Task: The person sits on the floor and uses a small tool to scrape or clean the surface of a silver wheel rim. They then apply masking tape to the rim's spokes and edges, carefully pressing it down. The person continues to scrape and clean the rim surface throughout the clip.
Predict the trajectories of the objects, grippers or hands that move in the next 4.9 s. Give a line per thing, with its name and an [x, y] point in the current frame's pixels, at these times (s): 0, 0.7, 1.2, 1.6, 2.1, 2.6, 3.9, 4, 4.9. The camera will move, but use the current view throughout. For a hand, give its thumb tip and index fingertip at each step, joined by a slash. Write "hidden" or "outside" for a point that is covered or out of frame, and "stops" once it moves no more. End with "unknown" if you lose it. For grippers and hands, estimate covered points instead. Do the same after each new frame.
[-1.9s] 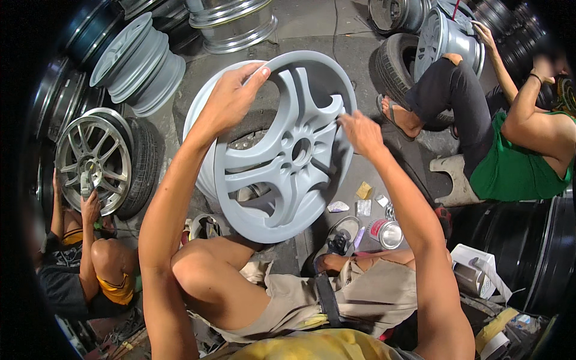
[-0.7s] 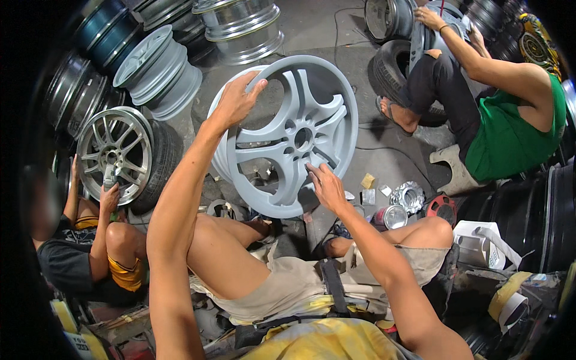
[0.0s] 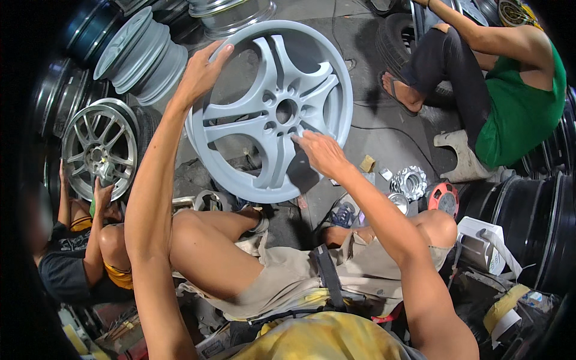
light grey five-spoke wheel rim: [273, 112] [280, 107] [265, 102] [286, 114] [295, 132] [296, 144] [299, 148] stops
folded dark grey sandpaper: [296, 137] [352, 161] [361, 131] [377, 116] [374, 135] [322, 214] [270, 119] [257, 118] [316, 119]
worn whitish-grey sandpaper scrap: hidden hidden hidden hidden hidden hidden hidden [387, 168] [403, 125]
left hand: [230, 48]/[230, 42] [233, 55]/[217, 59] [200, 93]/[200, 116] [260, 130]/[272, 146] [293, 186]/[307, 193] [331, 210]/[320, 219] [260, 111]/[257, 115] [248, 115]/[247, 112] [304, 116]/[300, 116]
right hand: [308, 148]/[298, 139] [353, 165]/[350, 160] [365, 135]/[364, 139] [382, 109]/[368, 112] [379, 133]/[372, 142] [359, 136]/[361, 141] [395, 153]/[395, 153] [384, 169]/[386, 165] [408, 128]/[406, 118]

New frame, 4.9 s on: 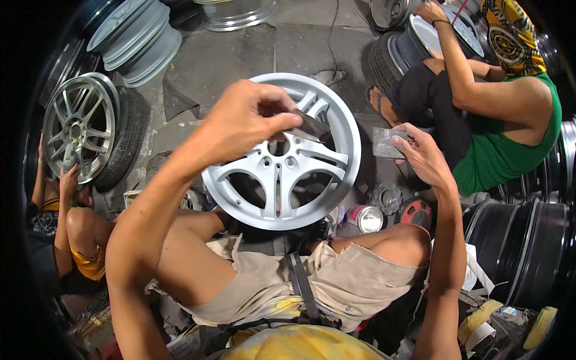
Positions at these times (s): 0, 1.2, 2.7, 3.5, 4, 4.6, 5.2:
folded dark grey sandpaper: [309, 126] [313, 152] [298, 122] [314, 145] [314, 145] [328, 139] [356, 147]
worn whitish-grey sandpaper scrap: [389, 142] [335, 149] [372, 163] hidden hidden hidden hidden
left hand: [297, 121]/[293, 121] [327, 132]/[330, 135] [288, 117]/[290, 115] [302, 127]/[305, 139] [308, 116]/[313, 131] [312, 131]/[312, 128] [327, 152]/[331, 140]
right hand: [393, 145]/[392, 135] [352, 145]/[348, 132] [374, 163]/[376, 164] [346, 157]/[338, 147] [345, 162]/[333, 148] [338, 148]/[349, 129] [382, 116]/[381, 114]

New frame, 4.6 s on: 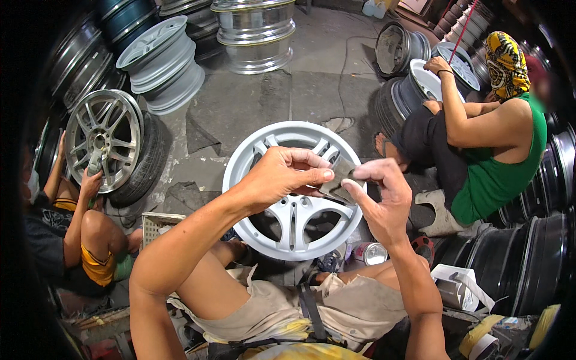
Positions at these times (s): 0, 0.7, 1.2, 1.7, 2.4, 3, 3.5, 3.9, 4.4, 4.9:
folded dark grey sandpaper: [340, 181] [362, 187] [349, 193] [344, 190] [340, 194] [337, 205] [352, 194] [349, 196] [345, 192] [336, 209]
left hand: [328, 175]/[328, 173] [340, 191]/[342, 182] [338, 175]/[337, 175] [335, 173]/[336, 167] [330, 173]/[333, 171] [333, 183]/[333, 182] [340, 175]/[342, 169] [341, 173]/[344, 166] [334, 174]/[334, 173] [329, 187]/[330, 183]
right hand: [348, 188]/[356, 173] [382, 162]/[381, 161] [353, 183]/[358, 179] [355, 187]/[353, 173] [351, 190]/[348, 174] [345, 197]/[342, 185] [358, 181]/[358, 169] [353, 180]/[356, 166] [347, 179]/[347, 165] [345, 191]/[343, 176]

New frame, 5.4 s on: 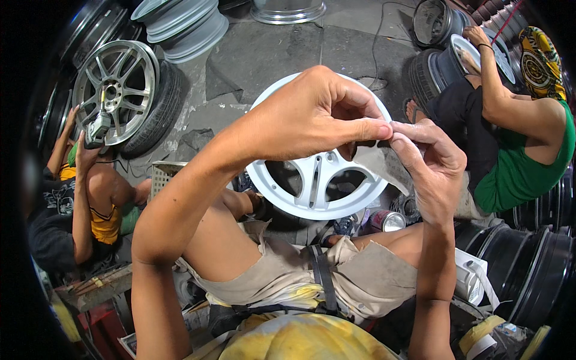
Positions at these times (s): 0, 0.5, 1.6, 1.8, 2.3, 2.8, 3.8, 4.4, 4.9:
folded dark grey sandpaper: [383, 164] [382, 151] [370, 145] [366, 147] [377, 135] [358, 144] hidden [347, 141] [358, 133]
left hand: [385, 134]/[380, 139] [388, 124]/[381, 132] [372, 136]/[364, 142] [365, 137]/[358, 142] [367, 138]/[365, 129] [358, 129]/[355, 141] [295, 128]/[290, 119] [291, 121]/[286, 114] [356, 137]/[351, 129]
right hand: [395, 144]/[393, 127] [397, 134]/[391, 117] [382, 148]/[380, 131] [380, 147]/[374, 133] [386, 147]/[379, 130] [370, 160]/[372, 135] [347, 147]/[345, 146] [354, 140]/[353, 139] [379, 142]/[373, 137]

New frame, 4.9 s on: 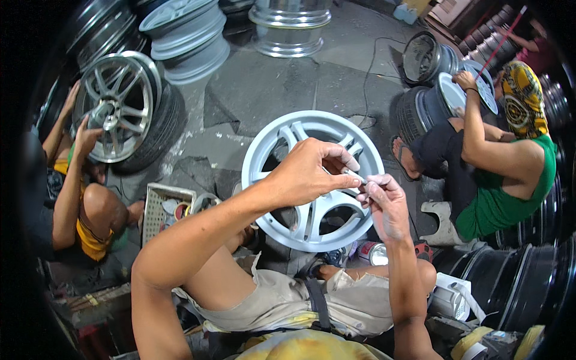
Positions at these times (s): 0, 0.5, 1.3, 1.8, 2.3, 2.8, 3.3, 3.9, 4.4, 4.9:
folded dark grey sandpaper: [356, 178] [372, 193] [371, 196] [356, 206] [346, 224] [347, 215] [353, 217] [355, 206] [358, 202] [363, 199]
left hand: [357, 184]/[351, 175] [370, 192]/[376, 179] [376, 199]/[375, 182] [361, 193]/[354, 195] [345, 214]/[336, 211] [349, 208]/[341, 203] [356, 206]/[344, 208] [352, 202]/[339, 198] [362, 198]/[350, 192] [368, 200]/[354, 199]
right hand: [374, 185]/[368, 180] [382, 196]/[372, 196] [373, 195]/[366, 195] [364, 205]/[365, 200] [353, 220]/[354, 213] [354, 212]/[356, 205] [361, 211]/[362, 202] [363, 204]/[355, 200] [366, 203]/[357, 194] [373, 205]/[370, 193]

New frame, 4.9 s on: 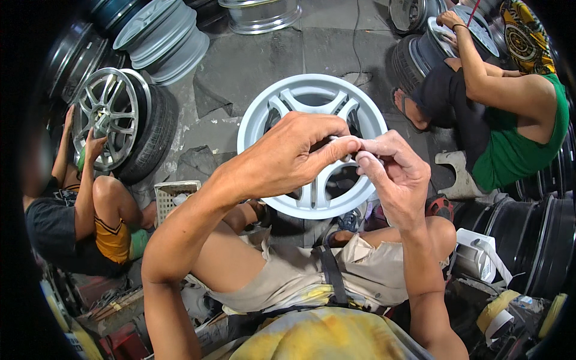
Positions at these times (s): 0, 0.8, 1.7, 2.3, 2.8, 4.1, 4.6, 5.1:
folded dark grey sandpaper: [349, 149] [315, 129] [333, 127] [336, 121] [333, 122] hidden hidden hidden
left hand: [353, 149]/[340, 152] [312, 125]/[312, 147] [268, 133]/[263, 113] [261, 144]/[256, 130] [260, 145]/[256, 132] [250, 139]/[244, 131] [248, 137]/[242, 126] [253, 136]/[249, 126]
right hand: [363, 156]/[357, 143] [328, 141]/[320, 119] [333, 127]/[336, 126] [337, 124]/[337, 124] [334, 122]/[336, 122] [309, 125]/[307, 125] [314, 117]/[314, 117] [305, 141]/[306, 140]

